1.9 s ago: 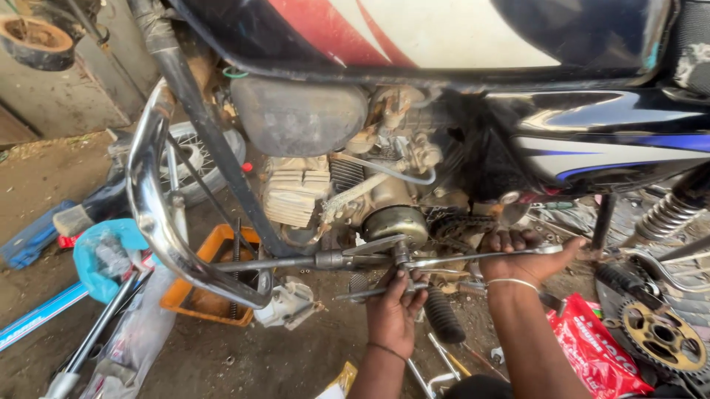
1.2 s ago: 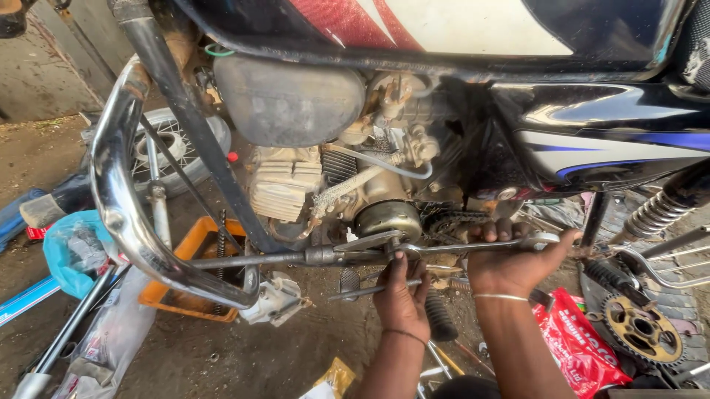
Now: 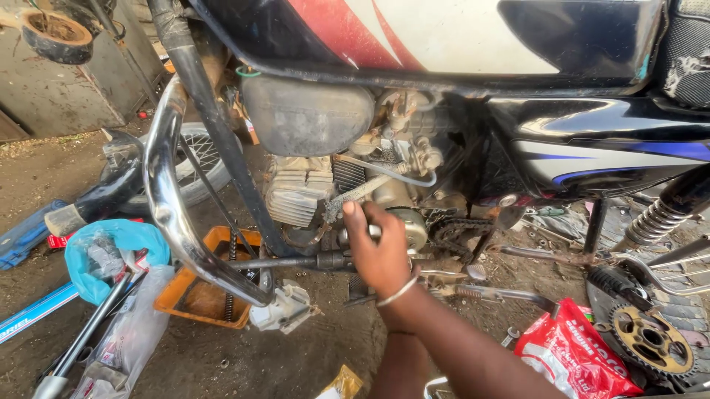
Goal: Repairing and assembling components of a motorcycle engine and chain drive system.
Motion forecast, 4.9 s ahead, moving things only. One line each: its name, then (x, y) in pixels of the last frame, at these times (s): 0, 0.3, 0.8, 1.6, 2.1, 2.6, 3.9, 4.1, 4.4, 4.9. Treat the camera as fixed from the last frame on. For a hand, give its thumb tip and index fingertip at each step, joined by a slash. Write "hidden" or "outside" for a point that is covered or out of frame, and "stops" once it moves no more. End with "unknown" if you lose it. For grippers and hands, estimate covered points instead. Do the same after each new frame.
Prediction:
large silver open-end spanner: (372, 232) (357, 247) (465, 224) (461, 235) (451, 237) (453, 236) (455, 233) (461, 230) (461, 234) (451, 230)
T-handle flywheel puller: (362, 299) (344, 299) (398, 266) (404, 269) (403, 270) (403, 269) (402, 271) (402, 269) (407, 272) (396, 268)
left hand: (380, 266)/(396, 258) (381, 262)/(392, 255) (374, 248)/(391, 258) (377, 245)/(397, 260) (377, 246)/(396, 259) (384, 253)/(399, 260) (385, 255)/(396, 261) (384, 253)/(397, 261) (401, 281)/(406, 290) (190, 199)/(212, 224)
right hand: (351, 206)/(353, 226) (327, 226)/(334, 248) (565, 178)/(506, 211) (535, 195)/(494, 226) (512, 193)/(483, 223) (495, 196)/(484, 218) (511, 194)/(484, 214) (550, 198)/(508, 206) (506, 192)/(493, 197) (478, 196)/(465, 196)

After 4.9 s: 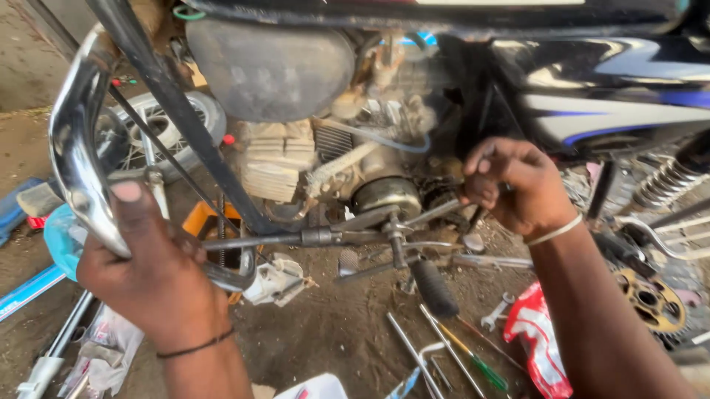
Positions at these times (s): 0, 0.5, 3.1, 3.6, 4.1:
large silver open-end spanner: (455, 205) (439, 199) (419, 198) (421, 194) (491, 211)
left hand: (121, 188)/(161, 215) (136, 187)/(160, 214) unknown
right hand: (486, 164)/(471, 165) (467, 166)/(457, 169) (461, 140)/(440, 171) (457, 151)/(436, 175) (565, 140)/(529, 171)

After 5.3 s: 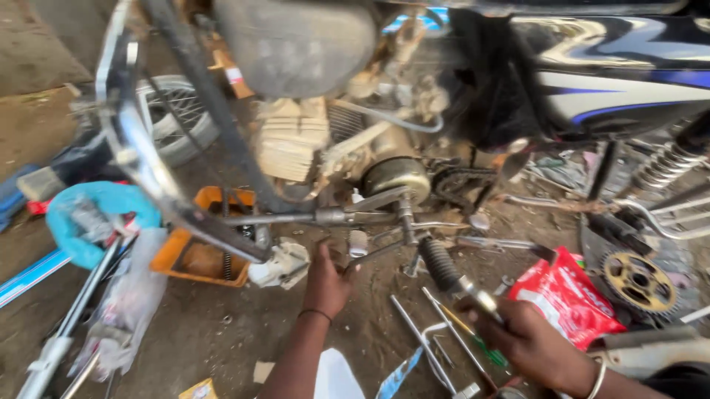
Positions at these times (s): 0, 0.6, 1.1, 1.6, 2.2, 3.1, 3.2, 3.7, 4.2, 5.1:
large silver open-end spanner: (486, 305) (441, 222) (455, 231) (420, 288) (390, 335) (385, 335) (397, 294) (397, 289) (408, 283) (363, 342)
left hand: (358, 264)/(343, 244) (360, 264)/(361, 273) (351, 237)/(355, 269) (321, 236)/(321, 258) (309, 227)/(311, 243) (303, 226)/(301, 226) (302, 225)/(302, 227) (307, 213)/(321, 223) (307, 211)/(318, 222) (298, 216)/(304, 227)
right hand: (473, 322)/(458, 311) (424, 227)/(429, 231) (436, 239)/(435, 230) outside (395, 344)/(398, 346) (391, 339)/(387, 337) (398, 319)/(397, 317) (400, 324)/(397, 318) (403, 309)/(400, 304) (363, 354)/(366, 352)

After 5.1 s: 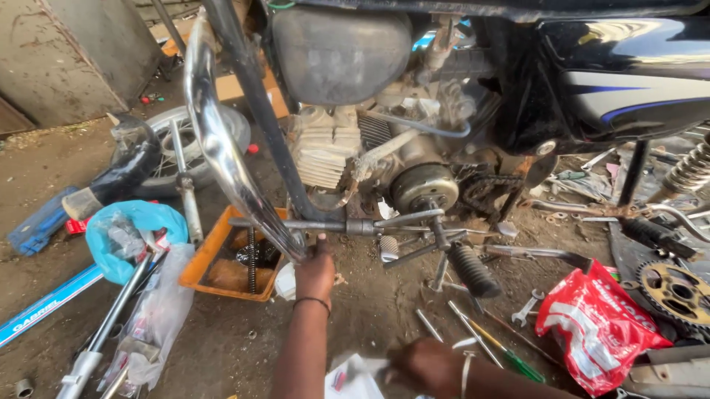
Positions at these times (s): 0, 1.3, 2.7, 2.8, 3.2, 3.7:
large silver open-end spanner: (388, 364) (411, 292) (415, 299) (390, 322) (423, 283) (399, 285)
right hand: (389, 376)/(391, 374) (415, 317)/(415, 320) (418, 325)/(415, 326) (414, 326)/(417, 321) (416, 300)/(412, 312) (395, 315)/(399, 319)

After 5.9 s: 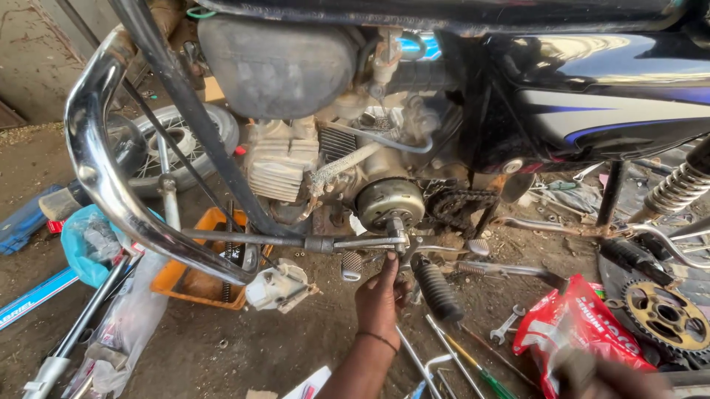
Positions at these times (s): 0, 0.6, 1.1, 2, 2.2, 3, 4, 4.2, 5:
large silver open-end spanner: hidden (562, 330) (485, 343) (498, 268) (561, 290) (536, 264) (506, 279) (482, 271) (473, 254)
T-handle flywheel puller: (401, 246) (397, 255) (410, 247) (401, 236) (402, 239) (395, 237) (398, 245) (398, 244) (419, 245)
left hand: (392, 258)/(401, 275) (400, 259)/(406, 265) (402, 242)/(413, 246) (424, 242)/(421, 262) (426, 242)/(421, 262) (425, 241)/(423, 255) (424, 247)/(426, 262) (419, 244)/(428, 251) (373, 222)/(391, 245)

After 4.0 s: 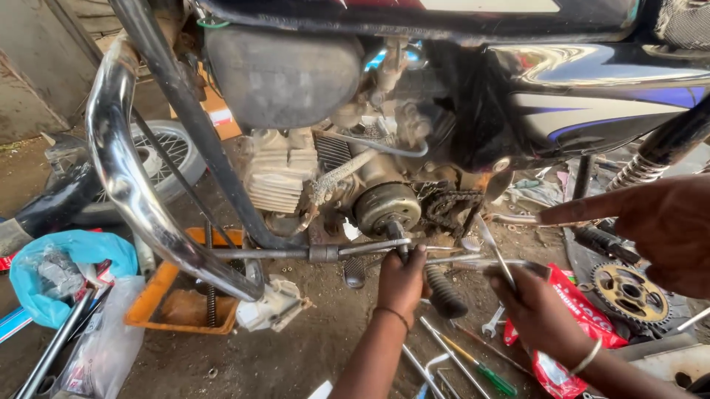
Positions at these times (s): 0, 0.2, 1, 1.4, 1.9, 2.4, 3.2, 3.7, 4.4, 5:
large silver open-end spanner: (505, 269) (483, 264) (471, 248) (473, 244) (474, 245) (470, 250) (479, 256) (535, 277) outside outside
long steel flywheel holder tool: (309, 254) (309, 254) (318, 249) (313, 250) (300, 291) (342, 315) (385, 341) stops
T-handle flywheel puller: (401, 245) (401, 243) (424, 242) stops
left hand: (423, 245)/(426, 260) (418, 243)/(427, 249) (372, 224)/(390, 246) (387, 237)/(392, 239) (370, 327)/(366, 321) unknown
right hand: (494, 285)/(491, 279) (483, 264)/(465, 238) (476, 251)/(471, 225) (482, 251)/(487, 227) (482, 253)/(486, 227) (479, 260)/(483, 229) (482, 266)/(469, 221) (529, 292)/(521, 276) outside outside

